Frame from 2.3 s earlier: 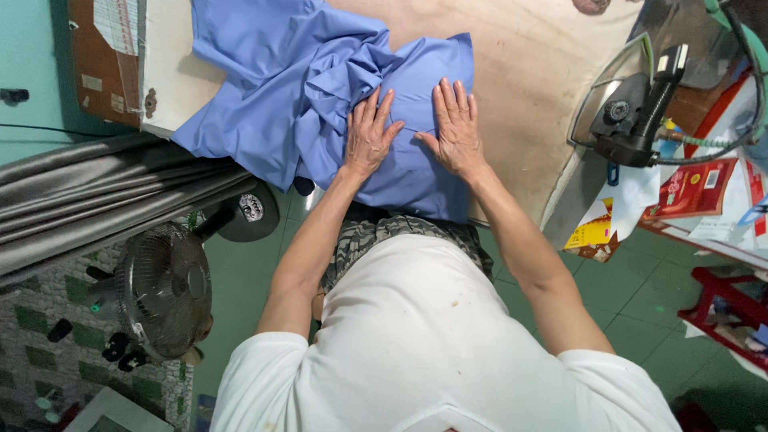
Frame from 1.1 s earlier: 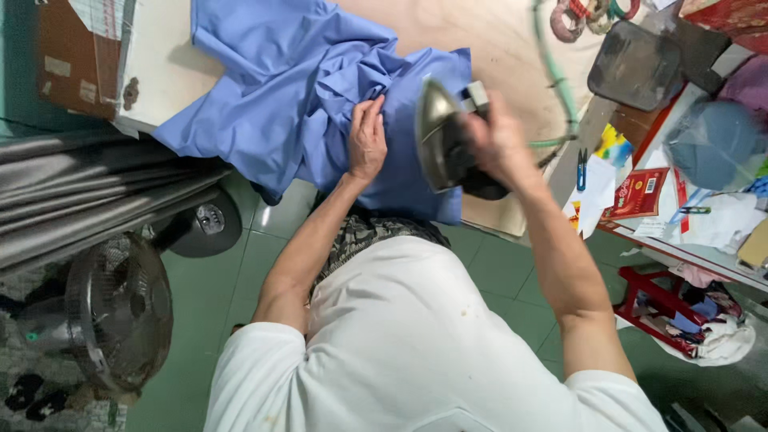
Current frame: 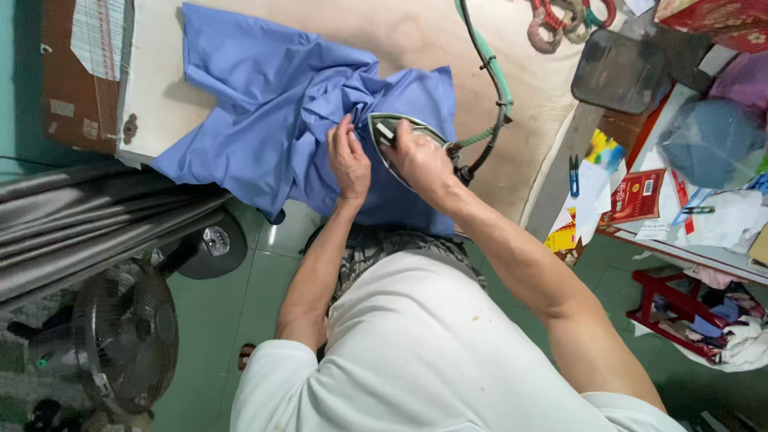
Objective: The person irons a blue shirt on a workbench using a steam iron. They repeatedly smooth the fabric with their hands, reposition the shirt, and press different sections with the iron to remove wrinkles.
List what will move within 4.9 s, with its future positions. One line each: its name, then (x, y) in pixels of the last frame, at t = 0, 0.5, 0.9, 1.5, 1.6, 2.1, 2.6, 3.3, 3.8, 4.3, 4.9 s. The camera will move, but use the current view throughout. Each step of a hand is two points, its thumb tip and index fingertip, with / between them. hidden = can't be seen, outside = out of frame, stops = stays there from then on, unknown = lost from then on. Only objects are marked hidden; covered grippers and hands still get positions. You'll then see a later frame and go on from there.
blue shirt: (314, 118) (323, 123) (323, 121) (327, 123) (330, 124) (342, 132) (335, 129) (343, 118) (341, 130) (321, 117) (319, 127)
steam iron with black handle: (410, 151) (444, 157) (459, 161) (467, 164) (468, 165) (551, 143) (557, 135) (557, 135) (548, 133) (413, 166) (409, 160)
left hand: (351, 134)/(352, 116) (382, 124)/(370, 123) (381, 124)/(369, 122) (382, 123)/(372, 118) (385, 123)/(375, 118) (383, 108)/(388, 86) (373, 61)/(376, 48) (419, 144)/(411, 97) (422, 114)/(415, 113) (413, 79)/(414, 85) (404, 77)/(409, 88)
right hand: (380, 150)/(404, 141) (430, 153)/(450, 141) (449, 147)/(474, 139) (462, 148)/(483, 145) (463, 147)/(483, 145) (533, 117)/(559, 115) (463, 69)/(461, 69) (433, 138)/(467, 107) (538, 114)/(565, 107) (412, 153)/(430, 143) (402, 152)/(420, 142)

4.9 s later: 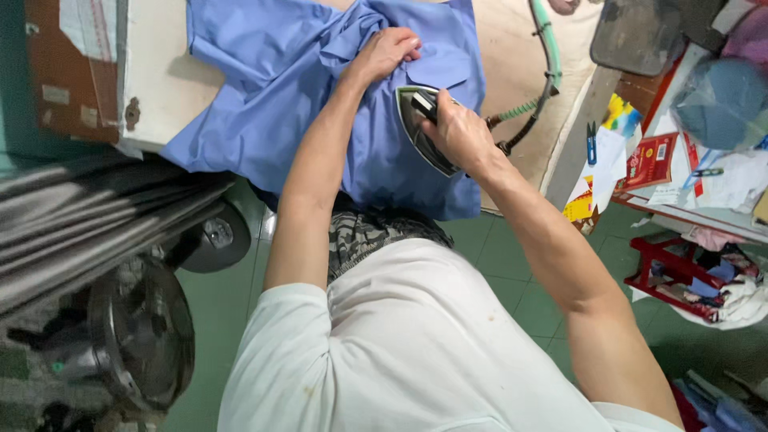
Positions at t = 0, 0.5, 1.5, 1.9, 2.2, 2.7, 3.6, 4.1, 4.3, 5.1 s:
blue shirt: (336, 98) (339, 96) (357, 94) (355, 93) (354, 95) (354, 95) (356, 86) (362, 80) (356, 80) (354, 88)
steam iron with black handle: (434, 130) (440, 157) (503, 159) (457, 155) (459, 154) (512, 160) (472, 150) (466, 111) (459, 104) (467, 115)
left hand: (428, 39)/(431, 52) (426, 41)/(431, 54) (411, 107)/(400, 76) (417, 121)/(420, 96) (419, 126)/(417, 99) (406, 139)/(382, 90) (446, 83)/(455, 56) (450, 40)/(451, 36) (447, 36)/(448, 30) (461, 46)/(458, 50)
right hand: (425, 122)/(443, 111) (427, 167)/(440, 152) (504, 147)/(515, 153) (439, 170)/(460, 160) (452, 165)/(473, 155) (514, 153)/(526, 154) (459, 146)/(483, 149) (459, 101)/(479, 103) (455, 109)/(474, 96) (465, 107)/(485, 100)

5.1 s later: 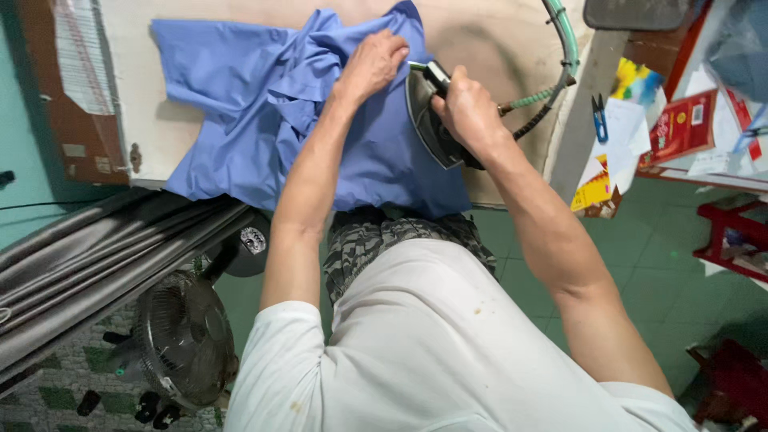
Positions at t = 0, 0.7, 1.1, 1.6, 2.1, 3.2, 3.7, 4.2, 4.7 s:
blue shirt: (314, 110) (308, 111) (308, 111) (304, 118) (302, 123) (323, 126) (313, 116) (351, 80) (355, 75)
steam iron with black handle: (439, 115) (437, 153) (445, 177) (413, 164) (402, 167) (652, 65) (617, 79) stops
left hand: (419, 47)/(418, 50) (422, 56)/(419, 58) (420, 54)/(418, 49) (376, 146)/(375, 137) (354, 142)/(355, 122) (325, 176)/(327, 162) (350, 100)/(331, 11) outside (399, 167)/(406, 156)
right hand: (438, 106)/(459, 95) (450, 151)/(468, 145) (463, 168)/(477, 162) (434, 169)/(445, 150) (420, 172)/(426, 151) outside (436, 161)/(454, 149) unknown

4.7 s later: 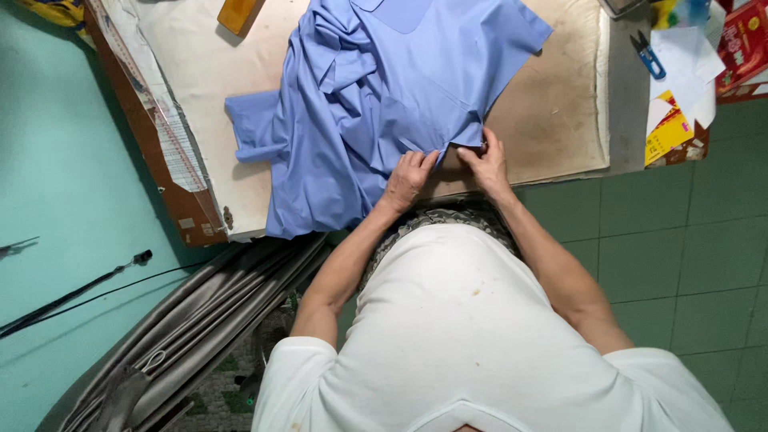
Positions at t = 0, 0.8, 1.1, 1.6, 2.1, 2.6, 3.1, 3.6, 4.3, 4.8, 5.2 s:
blue shirt: (382, 94) (388, 101) (387, 104) (381, 105) (384, 103) (392, 106) (373, 109) (357, 119) (357, 121) (361, 116) (369, 119)
steam iron with black handle: (626, 5) (626, 5) (626, 5) (626, 5) (626, 5) (626, 5) (594, 12) (420, 141) (402, 129) (471, 137) outside
left hand: (440, 162)/(445, 150) (396, 152)/(394, 128) (389, 168)/(384, 157) (391, 135)/(389, 69) (391, 87)/(390, 79) (389, 104)/(400, 82) (392, 105)/(391, 80) (378, 83)/(383, 76) (376, 87)/(384, 69) (376, 85)/(384, 65) (364, 110)/(336, 98)
right hand: (458, 148)/(481, 123) (484, 112)/(492, 113) (490, 125)/(505, 121) (414, 160)/(438, 104) (413, 163)/(418, 112) outside outside (437, 139)/(446, 123) (416, 124)/(425, 107) (484, 151)/(489, 129) outside

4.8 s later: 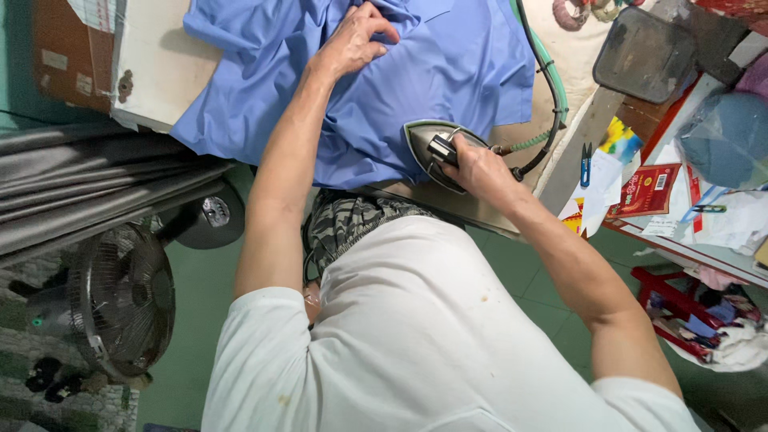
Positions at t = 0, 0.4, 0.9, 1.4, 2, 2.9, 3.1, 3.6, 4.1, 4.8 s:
blue shirt: (358, 74) (365, 82) (370, 80) (358, 42) (358, 63) (359, 69) (358, 72) (356, 79) (360, 74) (356, 71)
steam iron with black handle: (449, 156) (595, 110) (632, 91) stops
left hand: (393, 54)/(411, 39) (367, 70)/(345, 39) (365, 48)/(359, 42) (369, 39)/(354, 28) (413, 161)/(424, 149) (376, 102)/(369, 96) (396, 100)/(395, 85) (420, 159)/(427, 153) (346, 37)/(344, 35) (394, 65)/(392, 45)
right hand: (449, 174)/(462, 157) (603, 84)/(616, 91) (510, 60)/(549, 30) (470, 25)/outside (426, 141)/(427, 123) (426, 151)/(428, 137) (434, 147)/(434, 137) (434, 146)/(434, 137) (428, 132)/(433, 131) (433, 128)/(432, 125)

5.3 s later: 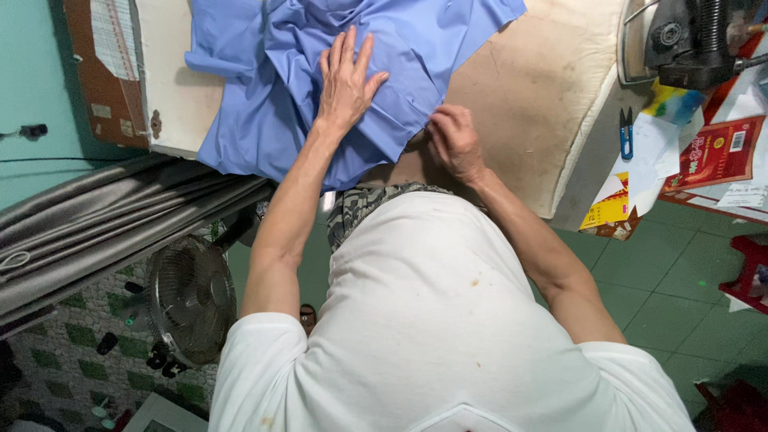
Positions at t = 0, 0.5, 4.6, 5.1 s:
steam iron with black handle: (678, 36) (678, 36) (426, 111) (408, 97)
left hand: (395, 71)/(379, 27) (435, 116)/(431, 84) unknown
right hand: (435, 124)/(433, 112) outside (418, 104)/(436, 95) (409, 103)/(419, 79)

